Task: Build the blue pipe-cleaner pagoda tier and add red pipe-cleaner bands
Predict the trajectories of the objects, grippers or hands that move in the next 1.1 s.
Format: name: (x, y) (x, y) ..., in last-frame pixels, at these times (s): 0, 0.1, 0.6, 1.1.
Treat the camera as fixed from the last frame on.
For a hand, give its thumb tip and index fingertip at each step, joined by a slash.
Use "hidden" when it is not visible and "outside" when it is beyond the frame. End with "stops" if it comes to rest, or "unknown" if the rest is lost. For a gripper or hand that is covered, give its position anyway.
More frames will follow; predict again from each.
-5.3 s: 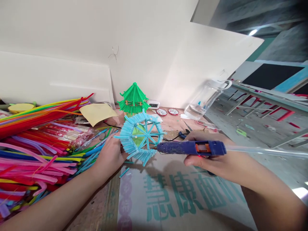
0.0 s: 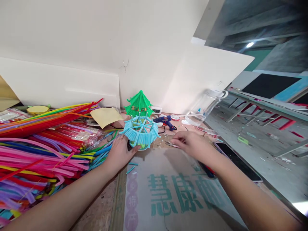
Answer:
short blue pipe-cleaner piece: (133, 164) (133, 164) (140, 161) (150, 156)
left hand: (140, 145)/(135, 135) (140, 145)/(134, 135) (139, 144)/(135, 136) (139, 150)/(139, 145)
right hand: (171, 140)/(172, 144) (159, 152)/(158, 155) (135, 168)/(134, 169) (153, 155)/(144, 152)

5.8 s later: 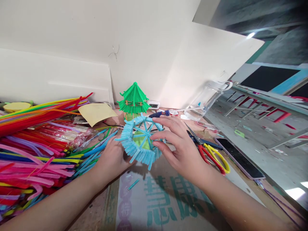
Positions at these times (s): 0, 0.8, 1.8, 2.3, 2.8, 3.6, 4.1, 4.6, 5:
left hand: (136, 153)/(137, 152) (136, 154)/(136, 154) (137, 154)/(136, 155) (135, 153)/(137, 148) (134, 152)/(138, 141) (134, 152)/(137, 143) (133, 152)/(136, 143) unknown
right hand: (155, 141)/(151, 140) (152, 146)/(152, 147) (152, 148)/(149, 142) (162, 138)/(151, 132) (164, 133)/(156, 130) (165, 131)/(156, 126) (164, 132)/(156, 130) (161, 140)/(149, 133) (157, 143)/(152, 138)

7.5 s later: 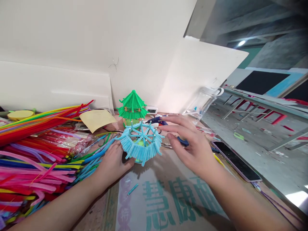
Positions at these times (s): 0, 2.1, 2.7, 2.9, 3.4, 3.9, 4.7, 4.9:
dark blue hot glue gun: (156, 121) (164, 118) (192, 133) (188, 146) (185, 151) (182, 150) stops
left hand: (133, 157)/(134, 147) (135, 153)/(133, 137) (133, 152)/(132, 141) (132, 153)/(131, 143) (132, 153)/(129, 147) stops
right hand: (170, 135)/(157, 130) (162, 121)/(164, 119) (179, 143)/(177, 145) (178, 157)/(181, 158) (174, 160)/(177, 157) (172, 158)/(173, 155) stops

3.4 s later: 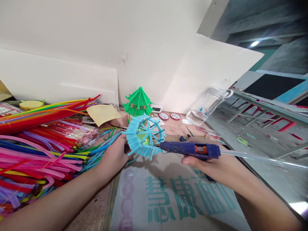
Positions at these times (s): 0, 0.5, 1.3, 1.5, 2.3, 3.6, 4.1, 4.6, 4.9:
blue pipe-cleaner pagoda tier: (145, 135) (145, 135) (145, 135) (145, 135) (145, 135) (141, 132) stops
dark blue hot glue gun: (191, 150) (187, 148) (186, 148) (186, 148) (186, 149) (166, 117) (167, 121) stops
short blue pipe-cleaner piece: (131, 161) (131, 161) (131, 161) (131, 161) (131, 161) (131, 161) (131, 161) (139, 159) (147, 158)
left hand: (136, 149)/(133, 143) (136, 149)/(134, 141) (136, 149)/(134, 142) (136, 149)/(134, 142) (136, 148)/(135, 141) (134, 145)/(134, 133) (135, 144)/(134, 132) (134, 144)/(133, 133) (134, 144)/(135, 134)
right hand: (179, 158)/(182, 156) (177, 156)/(178, 153) (176, 155)/(178, 154) (175, 155)/(179, 154) (176, 157)/(178, 151) (164, 119)/(165, 117) (176, 130)/(175, 129) (132, 173)/(124, 162) (132, 170)/(129, 167)

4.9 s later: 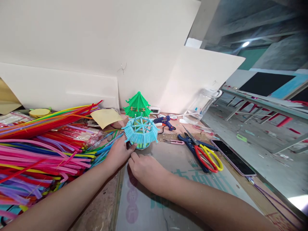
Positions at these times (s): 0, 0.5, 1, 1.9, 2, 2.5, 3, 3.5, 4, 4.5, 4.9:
blue pipe-cleaner pagoda tier: (141, 132) (144, 136) (144, 136) (148, 140) (148, 140) (148, 140) (148, 140) (148, 140) (148, 141) (145, 137) (145, 137)
short blue pipe-cleaner piece: (148, 152) (161, 146) (164, 144) (168, 136) (162, 139) (159, 142) (158, 140) (158, 140) (157, 141) hidden hidden
left hand: (135, 144)/(136, 134) (138, 147)/(140, 139) (138, 148)/(139, 141) (138, 151)/(141, 147) (138, 151)/(141, 147) (138, 151)/(141, 147) (138, 152)/(141, 146) (138, 151)/(141, 147) (137, 152)/(142, 146) (138, 149)/(140, 141) (138, 148)/(141, 140)
right hand: (135, 166)/(132, 164) (162, 144)/(157, 141) (165, 143)/(161, 136) (174, 138)/(168, 136) (170, 140)/(166, 139) (163, 142)/(163, 141) (162, 144)/(162, 146) (161, 145)/(160, 147) (161, 146)/(159, 146) (166, 135)/(161, 128) (160, 138)/(155, 126)

